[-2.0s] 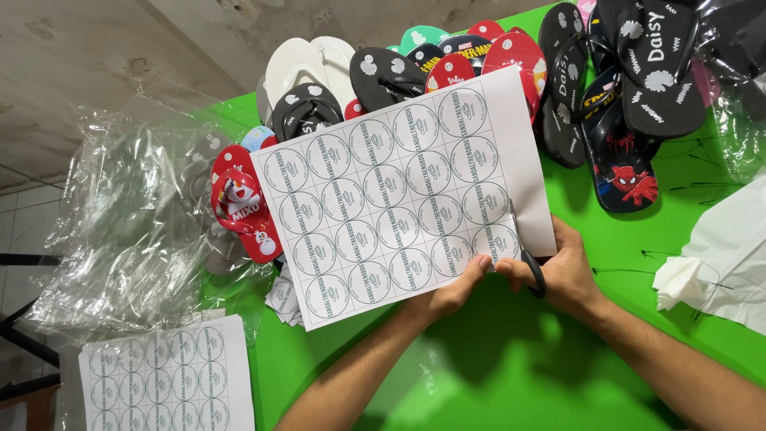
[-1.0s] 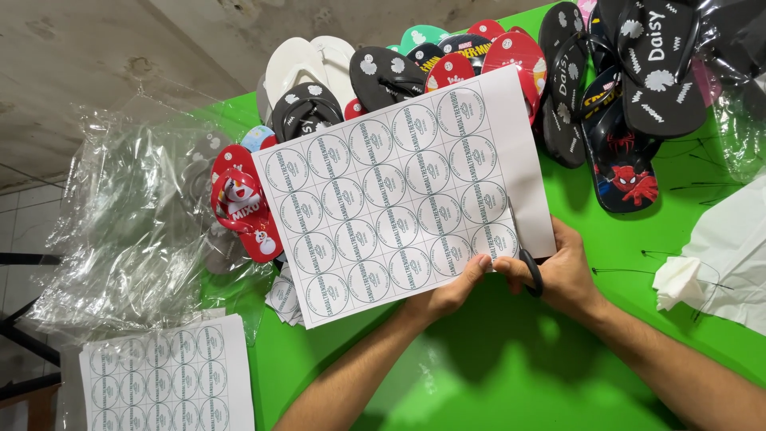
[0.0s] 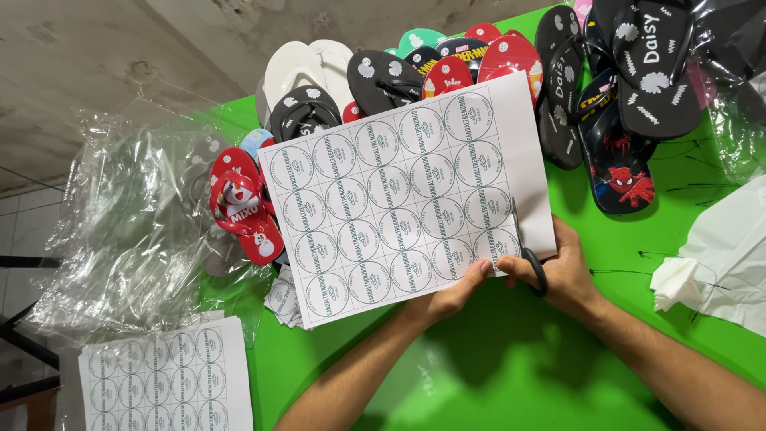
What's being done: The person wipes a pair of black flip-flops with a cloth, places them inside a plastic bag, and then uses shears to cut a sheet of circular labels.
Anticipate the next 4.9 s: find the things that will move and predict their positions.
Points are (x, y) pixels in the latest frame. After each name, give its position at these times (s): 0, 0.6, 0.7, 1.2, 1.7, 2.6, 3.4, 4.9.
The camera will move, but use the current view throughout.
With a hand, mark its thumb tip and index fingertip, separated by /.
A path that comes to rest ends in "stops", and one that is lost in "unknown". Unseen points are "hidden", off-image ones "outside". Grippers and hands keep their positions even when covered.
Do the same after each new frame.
right hand: (495, 262)/(513, 246) (493, 260)/(514, 248) (493, 260)/(514, 249) (492, 262)/(513, 250) (494, 259)/(514, 239) (495, 257)/(518, 247) (507, 256)/(525, 239) (494, 243)/(515, 238)

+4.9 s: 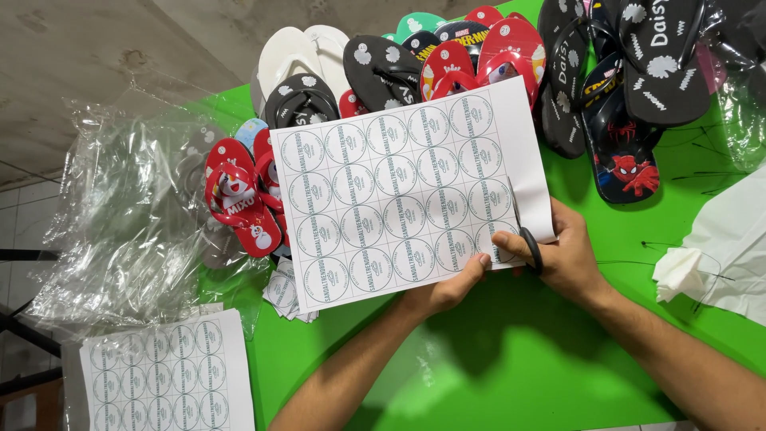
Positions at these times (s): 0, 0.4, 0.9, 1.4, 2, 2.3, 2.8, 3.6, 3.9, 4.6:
left hand: (499, 262)/(492, 236) (500, 262)/(495, 243) (494, 266)/(492, 253) (492, 268)/(494, 250) (441, 263)/(444, 249) (443, 266)/(446, 251) (478, 261)/(481, 240) (497, 273)/(501, 248) stops

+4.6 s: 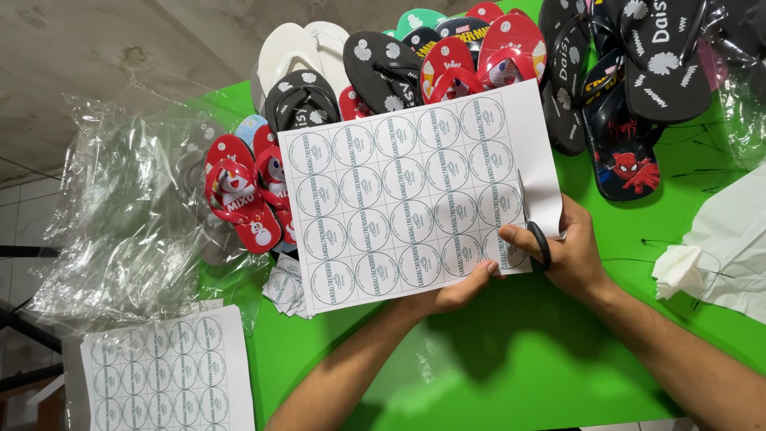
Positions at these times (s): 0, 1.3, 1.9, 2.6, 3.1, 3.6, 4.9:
sheet of circular labels: (420, 194) (425, 193) (426, 193) (425, 197) (469, 265) (485, 305) (482, 311)
black-handled scissors: (529, 221) (533, 220) (533, 220) (536, 219) (581, 245) (571, 247) (556, 255)
left hand: (497, 268)/(502, 251) (491, 274)/(501, 251) (489, 279)/(502, 257) (493, 283)/(500, 262) (472, 249)/(490, 246) (424, 221)/(462, 228) (463, 255)/(472, 253)
right hand: (496, 231)/(519, 221) (498, 227)/(521, 211) (499, 229)/(520, 211) (496, 230)/(518, 211) (560, 271)/(545, 219) (564, 273)/(531, 230) (540, 282)/(517, 245)

